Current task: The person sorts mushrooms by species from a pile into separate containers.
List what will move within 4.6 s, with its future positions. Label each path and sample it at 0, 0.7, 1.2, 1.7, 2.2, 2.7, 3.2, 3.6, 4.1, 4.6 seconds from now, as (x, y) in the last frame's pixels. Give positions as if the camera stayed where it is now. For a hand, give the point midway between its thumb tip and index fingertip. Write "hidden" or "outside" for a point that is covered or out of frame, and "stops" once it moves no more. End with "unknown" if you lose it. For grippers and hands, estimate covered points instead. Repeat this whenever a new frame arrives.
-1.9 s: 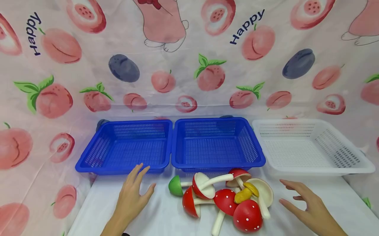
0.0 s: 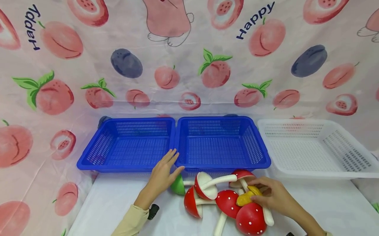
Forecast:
small yellow mushroom: (249, 196) (256, 190) (268, 182) (277, 170) (283, 164) (291, 158) (294, 157) (293, 159) (292, 163) (291, 164)
right hand: (250, 191) (258, 183) (271, 177) (281, 166) (287, 160) (293, 154) (295, 153) (294, 156) (293, 161) (289, 162)

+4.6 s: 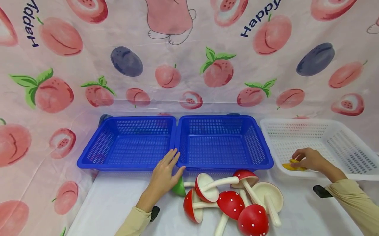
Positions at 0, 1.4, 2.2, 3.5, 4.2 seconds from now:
right hand: (292, 162) (300, 160) (292, 176) (272, 205) (276, 207)

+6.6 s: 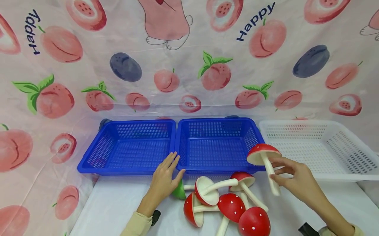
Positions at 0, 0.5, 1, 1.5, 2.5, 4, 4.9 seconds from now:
red spotted mushroom with white stem: (266, 162) (259, 154) (256, 149) (251, 144) (243, 142) (240, 145) (240, 145)
right hand: (269, 167) (262, 159) (260, 152) (255, 148) (245, 145) (244, 153) (242, 150)

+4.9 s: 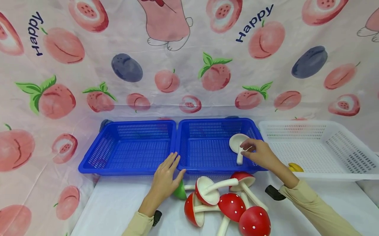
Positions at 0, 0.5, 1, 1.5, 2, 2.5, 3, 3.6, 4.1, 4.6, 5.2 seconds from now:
red spotted mushroom with white stem: (212, 187) (212, 187) (212, 187) (212, 187) (212, 187) (212, 188) (212, 188) (211, 183) (210, 174) (211, 161) (211, 150)
right hand: (242, 150) (233, 159) (226, 166) (221, 174) (215, 180) (215, 186) (219, 186) (219, 181) (219, 173) (220, 162) (221, 152)

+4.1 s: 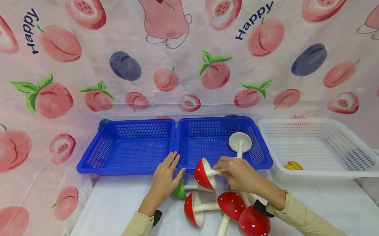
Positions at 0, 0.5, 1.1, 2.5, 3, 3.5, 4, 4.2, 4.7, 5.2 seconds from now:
red spotted mushroom with white stem: (210, 173) (211, 160) (211, 149) (220, 142) (221, 145) (219, 150) (214, 153) stops
right hand: (219, 172) (220, 161) (221, 150) (223, 144) (224, 147) (224, 152) (226, 149) (226, 149) (234, 157) (242, 167)

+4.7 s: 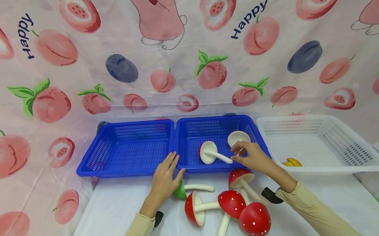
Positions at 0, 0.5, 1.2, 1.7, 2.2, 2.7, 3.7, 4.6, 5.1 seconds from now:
red spotted mushroom with white stem: (243, 182) (243, 182) (243, 182) (243, 182) (245, 183) (245, 183) (246, 179) (239, 148) (234, 139)
right hand: (233, 156) (241, 166) (246, 181) (249, 189) (250, 191) (251, 189) (252, 185) (244, 155) (237, 145)

